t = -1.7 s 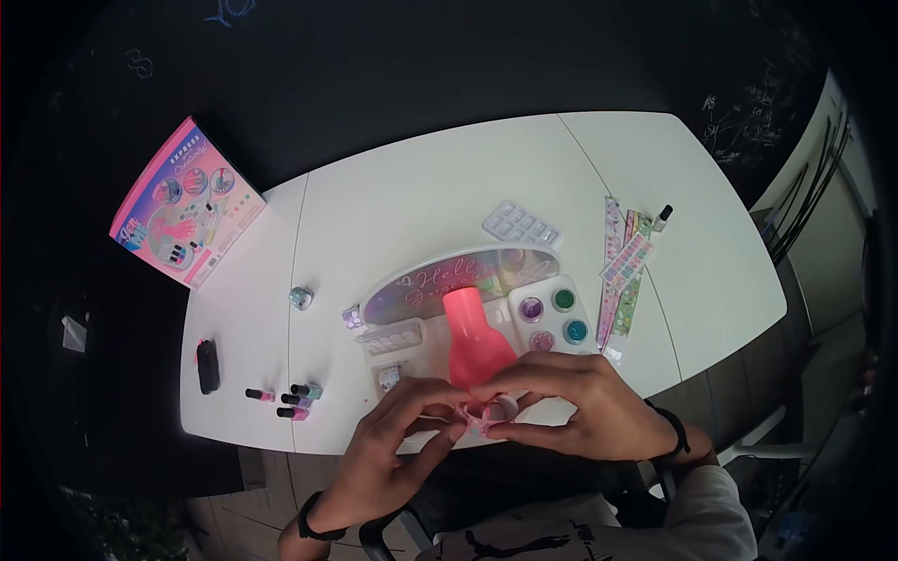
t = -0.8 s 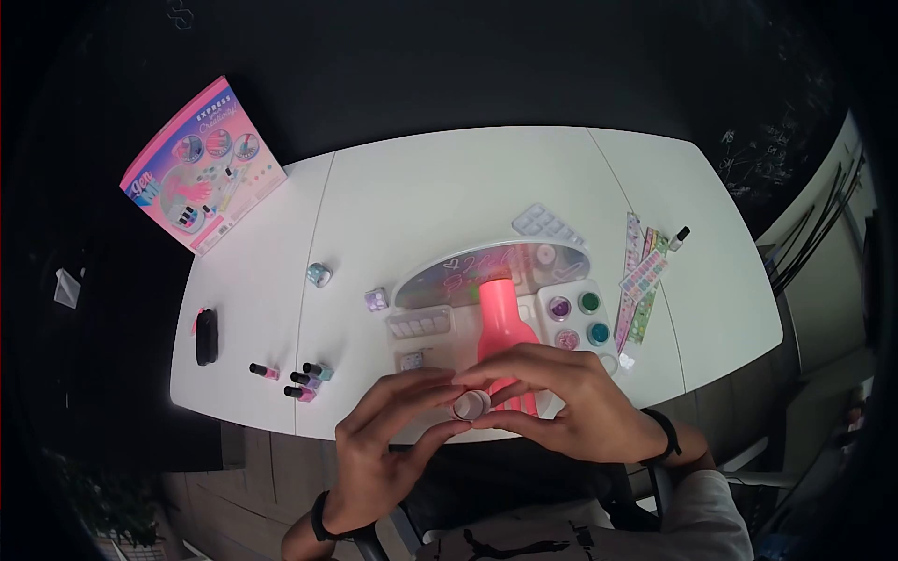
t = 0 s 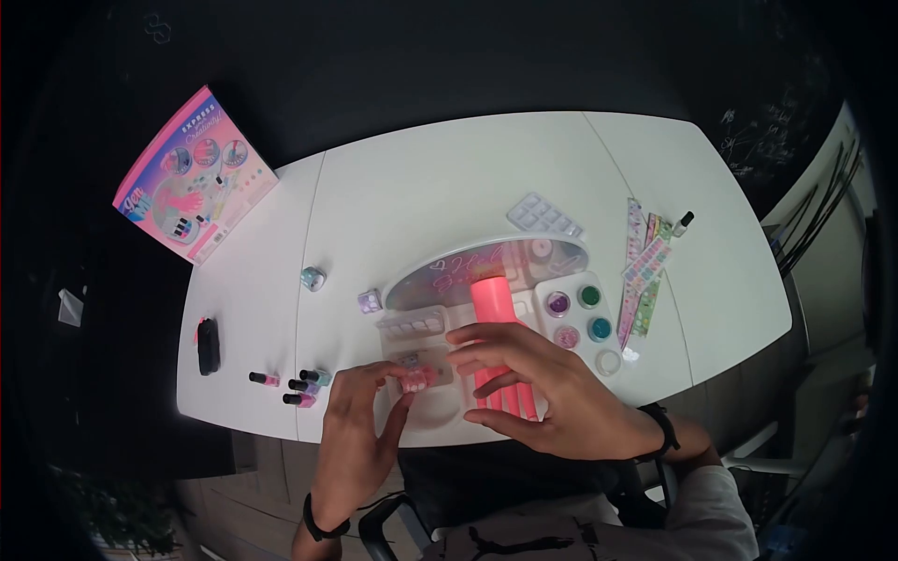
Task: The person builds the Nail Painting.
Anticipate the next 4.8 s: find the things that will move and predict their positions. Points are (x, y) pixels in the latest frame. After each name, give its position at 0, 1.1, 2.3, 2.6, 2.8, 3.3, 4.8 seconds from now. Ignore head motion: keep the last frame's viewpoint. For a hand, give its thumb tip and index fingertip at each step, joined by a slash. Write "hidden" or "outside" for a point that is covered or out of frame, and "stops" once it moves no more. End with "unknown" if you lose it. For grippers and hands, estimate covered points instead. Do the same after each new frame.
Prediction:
small jar of blue beads: (312, 279) (312, 279) (312, 279) (312, 279) (312, 279) (312, 279) (336, 281)
left hand: (406, 400)/(403, 370) (420, 389)/(408, 366) (401, 386)/(406, 367) (400, 385)/(402, 370) (394, 391)/(408, 375) (401, 400)/(392, 383) (338, 297)/(319, 275)
right hand: (473, 415)/(453, 346) (471, 403)/(439, 351) (471, 411)/(429, 378) (468, 404)/(427, 374) (468, 405)/(427, 377) (461, 428)/(432, 379) (498, 439)/(488, 410)

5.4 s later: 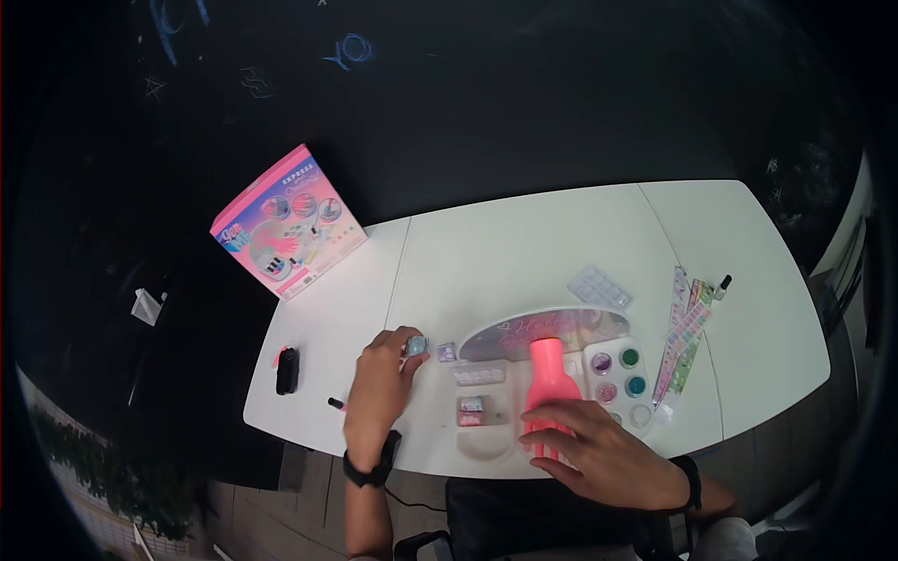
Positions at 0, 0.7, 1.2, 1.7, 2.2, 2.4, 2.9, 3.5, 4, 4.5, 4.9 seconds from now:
small jar of blue beads: (415, 346) (491, 409) stops
small jar of purple beads: (446, 352) (446, 352) (446, 352) (446, 352) (445, 357) (431, 367) (489, 415) stops
left hand: (423, 353)/(417, 333) (501, 411)/(478, 392) (489, 416)/(484, 400) (455, 375)/(447, 352) (438, 362)/(442, 341) (424, 373)/(427, 353) (481, 422)/(493, 402) (489, 417)/(496, 400) (482, 415)/(496, 405) (482, 417)/(488, 407) (474, 414)/(489, 399)

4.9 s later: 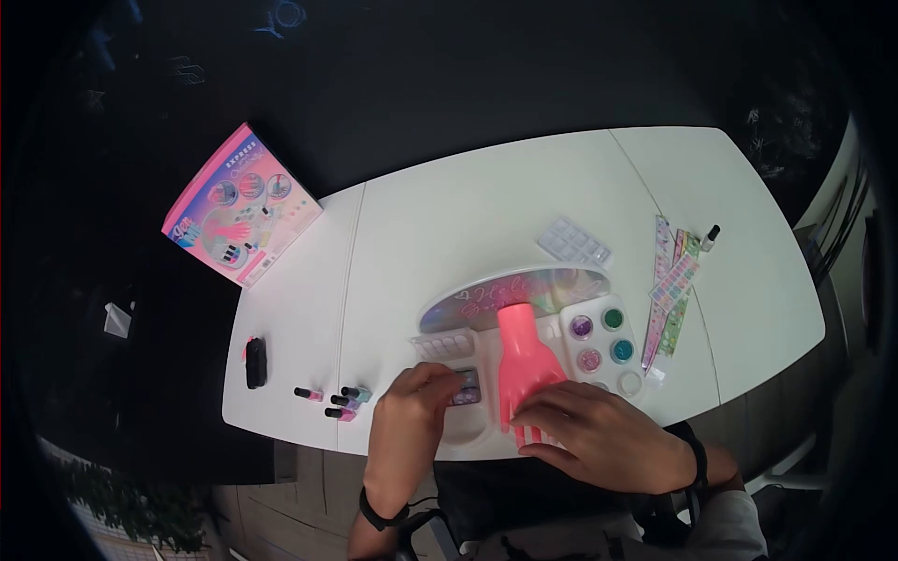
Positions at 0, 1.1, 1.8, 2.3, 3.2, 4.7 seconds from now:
magenta nail polish bottle: (340, 414) (340, 414) (340, 414) (340, 414) (389, 430) (419, 405)
lavender nail polish bottle: (345, 401) (345, 401) (345, 401) (345, 401) (345, 401) (321, 399)
left hand: (443, 394)/(458, 376) (455, 391)/(463, 380) (450, 397)/(460, 382) (330, 413)/(317, 391) (382, 433)/(368, 413) (315, 405)/(310, 392)
right hand: (526, 450)/(527, 420) (526, 456)/(523, 423) (525, 459)/(522, 426) (525, 451)/(522, 427) (528, 458)/(519, 425) (519, 443)/(508, 413)

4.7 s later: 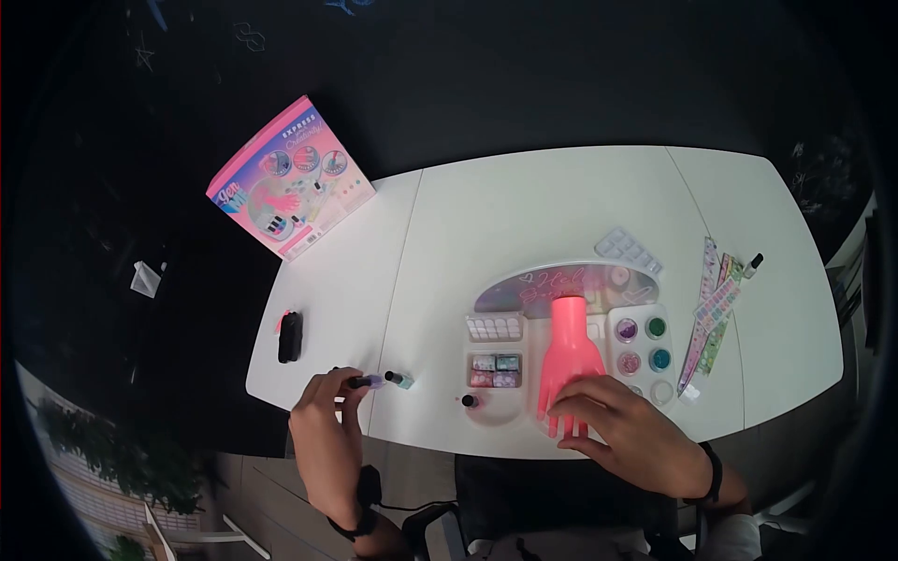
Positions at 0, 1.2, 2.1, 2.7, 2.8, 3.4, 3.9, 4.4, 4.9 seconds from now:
lavender nail polish bottle: (366, 381) (497, 396) stops
teal nail polish bottle: (398, 379) (398, 379) (511, 400) stops
left hand: (359, 387)/(355, 372) (390, 380)/(388, 352) (493, 408)/(491, 384) (503, 408)/(502, 382) (505, 405)/(496, 382) outside unknown
right hand: (565, 444)/(560, 412) (568, 442)/(564, 413) (565, 434)/(566, 412) (563, 445)/(557, 412) (565, 442)/(562, 416) (565, 442)/(554, 412) (575, 453)/(564, 422) (615, 429)/(611, 389) (631, 409)/(652, 331)

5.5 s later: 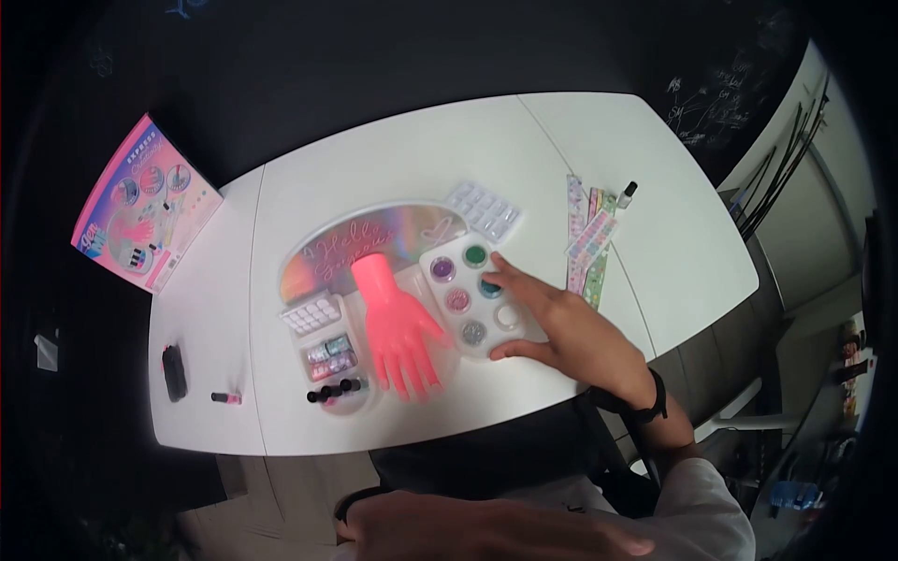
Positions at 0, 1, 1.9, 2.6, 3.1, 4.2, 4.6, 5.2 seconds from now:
nail salon tray with pink practice hand: (387, 307) (366, 285) (366, 285) (362, 279) (357, 270) (362, 276) (366, 281) (364, 285)
purple patterned foil strip: (575, 238) (575, 238) (575, 238) (572, 254) (528, 292) (492, 305) stops
green patterned foil strip: (599, 258) (599, 258) (599, 258) (599, 258) (599, 258) (599, 258) (599, 258) (628, 257)
left hand: outside (352, 414)/(252, 347) (339, 395)/(259, 340) (341, 391)/(286, 355) (350, 391)/(288, 360) (355, 395)/(296, 377) (362, 399)/(299, 384) (351, 407)/(281, 375)
right hand: (495, 354)/(490, 270) (509, 344)/(506, 250) (587, 300)/(588, 254) (573, 321)/(556, 284) (528, 374)/(503, 340) (482, 391)/(465, 350) (482, 396)/(465, 349) (625, 285)/(640, 246)

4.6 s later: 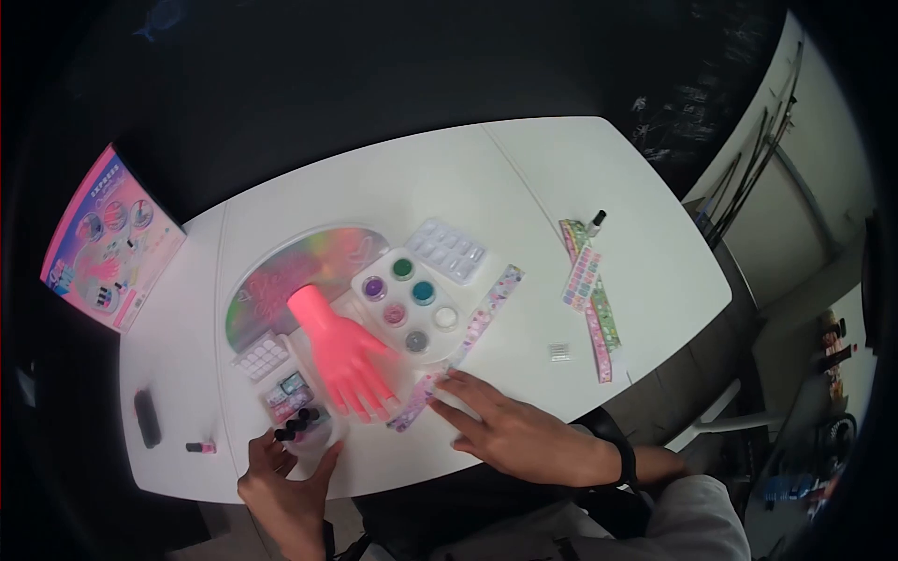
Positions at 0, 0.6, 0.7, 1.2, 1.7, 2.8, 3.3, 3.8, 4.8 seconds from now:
green patterned foil strip: (598, 295) (604, 289) (604, 291) (586, 281) (637, 260) (651, 282) stops
pink patterned foil strip: (592, 320) (592, 320) (592, 320) (592, 320) (592, 320) (592, 320) (592, 320) (592, 320) (619, 295)
left hand: (337, 447)/(272, 434) (326, 456)/(254, 426) (326, 456)/(255, 425) (320, 456)/(260, 425) (321, 456)/(262, 423) (317, 460)/(251, 424) (323, 465)/(245, 421) (321, 466)/(244, 421) (347, 494)/(273, 443)
right hand: (457, 440)/(437, 396) (596, 317)/(610, 276) (593, 318)/(608, 274) (600, 314)/(601, 273) (655, 296)/(655, 268) (555, 368)/(553, 327) (567, 359)/(587, 308) (565, 374)/(561, 330) (621, 330)/(628, 316)

